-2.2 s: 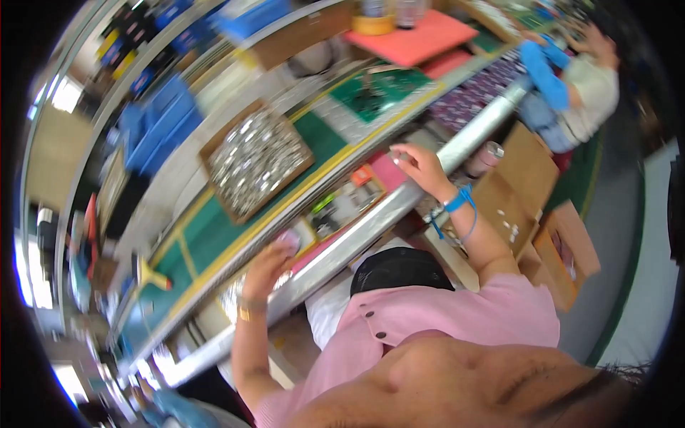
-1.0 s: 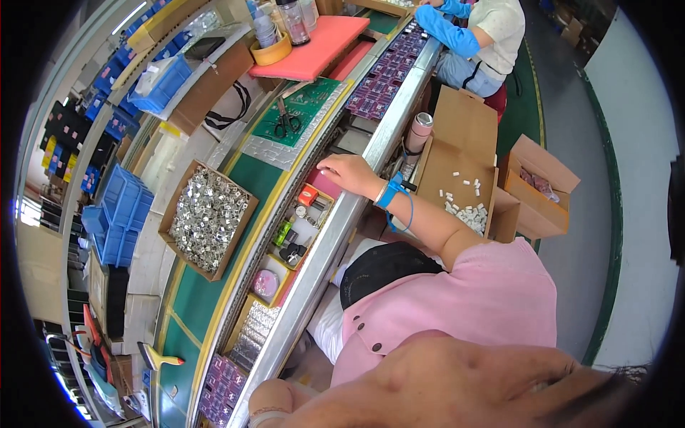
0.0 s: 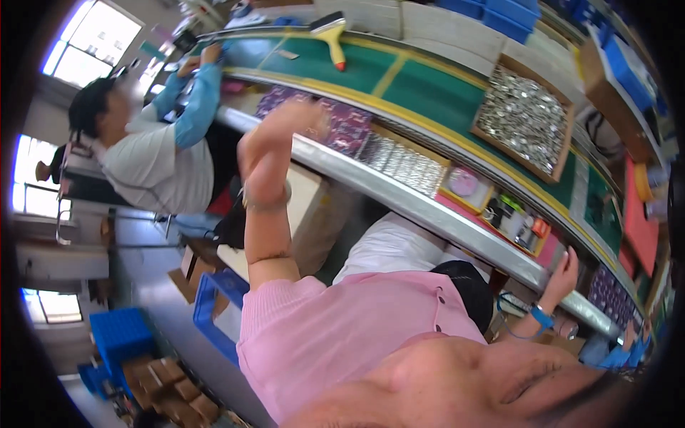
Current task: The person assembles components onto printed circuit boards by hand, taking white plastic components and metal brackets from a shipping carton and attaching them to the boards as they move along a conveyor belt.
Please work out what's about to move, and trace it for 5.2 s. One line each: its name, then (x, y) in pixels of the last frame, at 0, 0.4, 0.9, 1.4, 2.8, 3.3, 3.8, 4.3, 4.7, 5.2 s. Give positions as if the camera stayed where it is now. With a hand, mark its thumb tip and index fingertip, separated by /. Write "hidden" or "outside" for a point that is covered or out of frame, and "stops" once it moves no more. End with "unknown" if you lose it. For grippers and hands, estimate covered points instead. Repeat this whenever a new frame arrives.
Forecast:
long purple circuit board panel: (326, 121) (313, 119) (394, 157) (466, 190) stops
small metal bracket: hidden hidden hidden hidden hidden (546, 136) (525, 176) (518, 176) (527, 210) (503, 227)
left hand: (289, 146)/(308, 115) (270, 97)/(251, 92) (326, 121)/(321, 106) (498, 105)/(508, 97) (478, 176)/(480, 167) (484, 180)/(487, 174) (518, 180)/(529, 163) (515, 168)/(517, 170) (496, 189)/(500, 190) (471, 198)/(477, 192)
right hand: (567, 255)/(572, 248) (567, 248)/(572, 241) (550, 170)/(553, 159) (529, 129)/(529, 120) (544, 148)/(546, 140) (548, 141)/(551, 135) (534, 163)/(520, 171) (522, 181)/(524, 171) (525, 215)/(531, 209) (503, 236)/(510, 230)

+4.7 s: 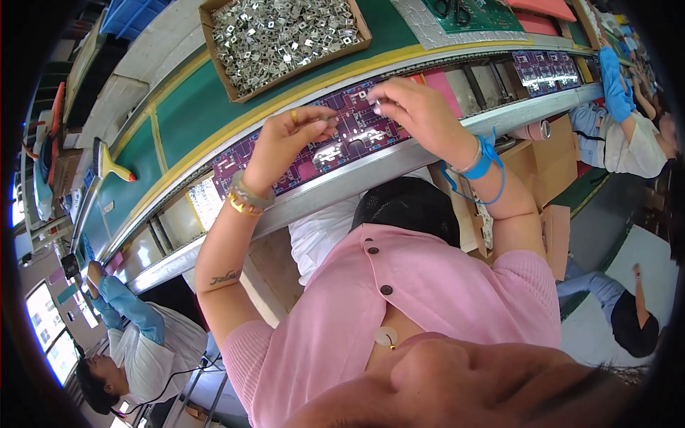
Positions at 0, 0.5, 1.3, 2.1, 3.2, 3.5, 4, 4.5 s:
long purple circuit board panel: (319, 144) (319, 144) (319, 144) (319, 144) (318, 134) (314, 134) (383, 102) (367, 119)
small metal bracket: (376, 105) (376, 137) hidden hidden hidden hidden hidden hidden
small metal bracket: hidden hidden hidden hidden (374, 98) (367, 97) (351, 109) (332, 170)
left hand: (324, 123)/(334, 114) (314, 154)/(315, 141) (318, 165)/(316, 156) (313, 164)/(311, 157) (299, 167)/(286, 142) (275, 185)/(250, 154) (324, 170)/(308, 127) (315, 160)/(338, 151)
right hand: (378, 113)/(379, 100) (385, 144)/(385, 133) (326, 44)/(331, 40) (292, 45)/(299, 41) (375, 104)/(373, 99) (359, 114)/(363, 100) (347, 127)/(352, 108) (336, 185)/(332, 167)

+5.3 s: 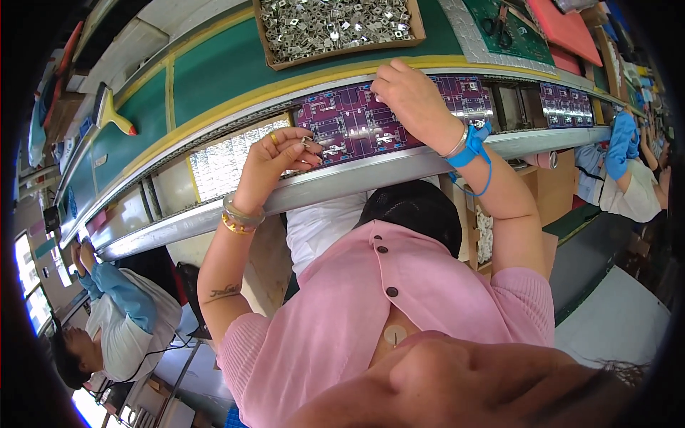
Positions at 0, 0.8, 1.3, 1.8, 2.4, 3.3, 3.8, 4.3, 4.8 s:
long purple circuit board panel: (385, 116) (385, 116) (385, 116) (385, 116) (385, 116) (419, 104) (471, 100) (484, 101) (484, 101)
short purple circuit board panel: hidden hidden hidden (172, 186) (172, 186) (172, 180) (181, 175) (304, 132) (336, 126)
small metal bracket: (307, 142) (326, 109) hidden hidden hidden hidden hidden hidden hidden
small metal bracket: hidden (368, 27) (390, 93) (397, 139) hidden hidden hidden hidden hidden
small metal bracket: hidden hidden hidden (287, 46) (341, 156) hidden hidden hidden hidden
left hand: (301, 144)/(310, 133) (326, 114)/(324, 106) (303, 69)/(298, 64) (292, 49)/(289, 44) (338, 160)/(340, 150) (164, 154)/(143, 148) (167, 180)/(149, 185) (287, 171)/(261, 139) (346, 15)/(341, 8)
right hand: (385, 98)/(383, 93) (377, 28)/(378, 21) (400, 97)/(398, 84) (407, 146)/(406, 138) (383, 192)/(381, 181) (319, 185)/(331, 163) (388, 158)/(397, 140) (400, 79)/(403, 65) (359, 7)/outside

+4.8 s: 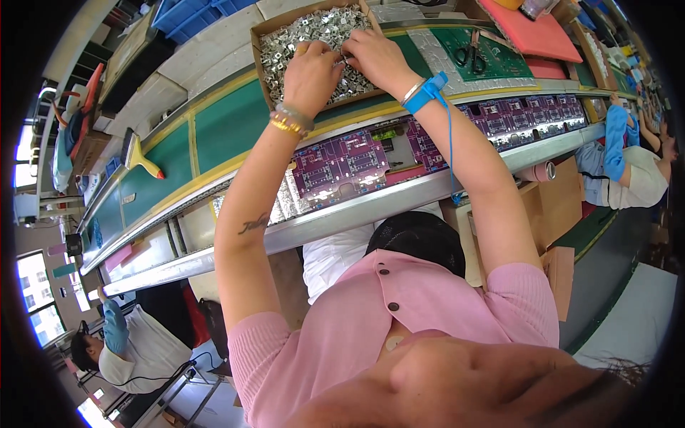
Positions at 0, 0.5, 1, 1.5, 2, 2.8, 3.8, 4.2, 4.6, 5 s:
small metal bracket: (344, 53) (363, 137) (358, 140) (356, 140) hidden hidden hidden hidden hidden hidden
small metal bracket: hidden (339, 65) (302, 174) (304, 174) (312, 174) hidden hidden hidden (311, 147) (320, 150)
left hand: (342, 67)/(338, 62) (337, 73)/(337, 65) (298, 178)/(302, 170) (299, 178)/(304, 170) (309, 180)/(311, 171) (304, 153)/(303, 143) (287, 130)/(288, 112) (294, 142)/(294, 112) (313, 151)/(308, 125) (321, 151)/(320, 126)
right hand: (352, 59)/(347, 49) (369, 140)/(366, 131) (369, 148)/(367, 141) (364, 148)/(363, 141) (332, 83)/(341, 76) (321, 86)/(320, 79) (333, 128)/(327, 129) (389, 146)/(376, 142) (402, 172)/(393, 166) (400, 182)/(391, 172)

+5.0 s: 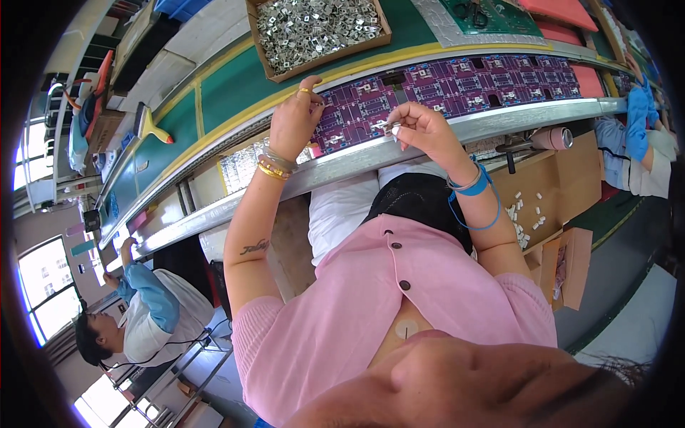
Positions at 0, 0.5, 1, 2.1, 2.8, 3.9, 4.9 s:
small metal bracket: (392, 128) (369, 153) (385, 126) (381, 129) hidden hidden hidden
small metal bracket: hidden hidden (350, 176) (335, 145) hidden hidden hidden
handful of white plastic components: hidden hidden hidden hidden hidden (516, 183) (548, 192)
left hand: (322, 106)/(319, 82) (356, 146)/(376, 141) (344, 178)/(356, 166) (333, 148)/(329, 140) (305, 140)/(296, 144) (330, 134)/(320, 136) (451, 167)/(459, 174)
right hand: (397, 132)/(388, 122) (378, 160)/(372, 145) (390, 126)/(389, 121) (446, 130)/(445, 116) (539, 210)/(549, 215) (509, 180)/(524, 180) (558, 191)/(553, 181)

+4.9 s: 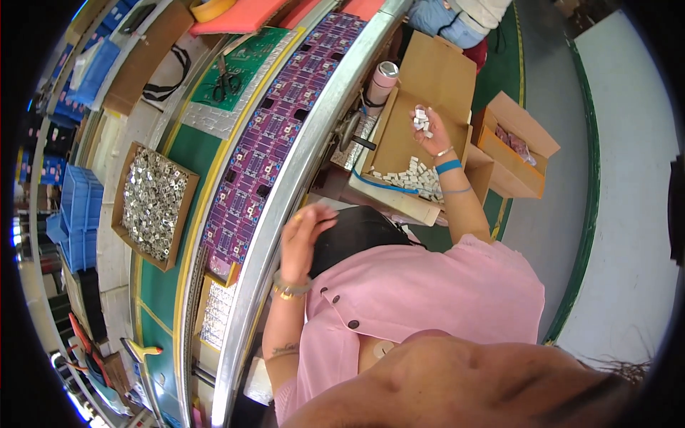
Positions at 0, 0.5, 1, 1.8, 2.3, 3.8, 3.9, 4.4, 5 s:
handful of white plastic components: (422, 122) (298, 208) (291, 211) (286, 197) (292, 199) (293, 208) (293, 208) (292, 208) (292, 219)
white plastic component: hidden hidden (309, 165) (306, 117) (300, 121) (291, 139) (290, 140) (285, 140) (287, 155)
left hand: (309, 211)/(325, 205) (289, 186)/(304, 173) (269, 199)/(282, 186) (279, 197)/(290, 179) (290, 196)/(292, 178) (278, 199)/(292, 181) (281, 199)/(292, 183) (283, 200)/(290, 191) (286, 208)/(286, 189)
right hand: (427, 111)/(416, 110) (299, 213)/(291, 204) (310, 169)/(300, 158) (311, 118)/(307, 111) (305, 122)/(301, 115) (299, 141)/(294, 135) (298, 141)/(292, 135) (293, 142)/(287, 133) (293, 158)/(287, 148)

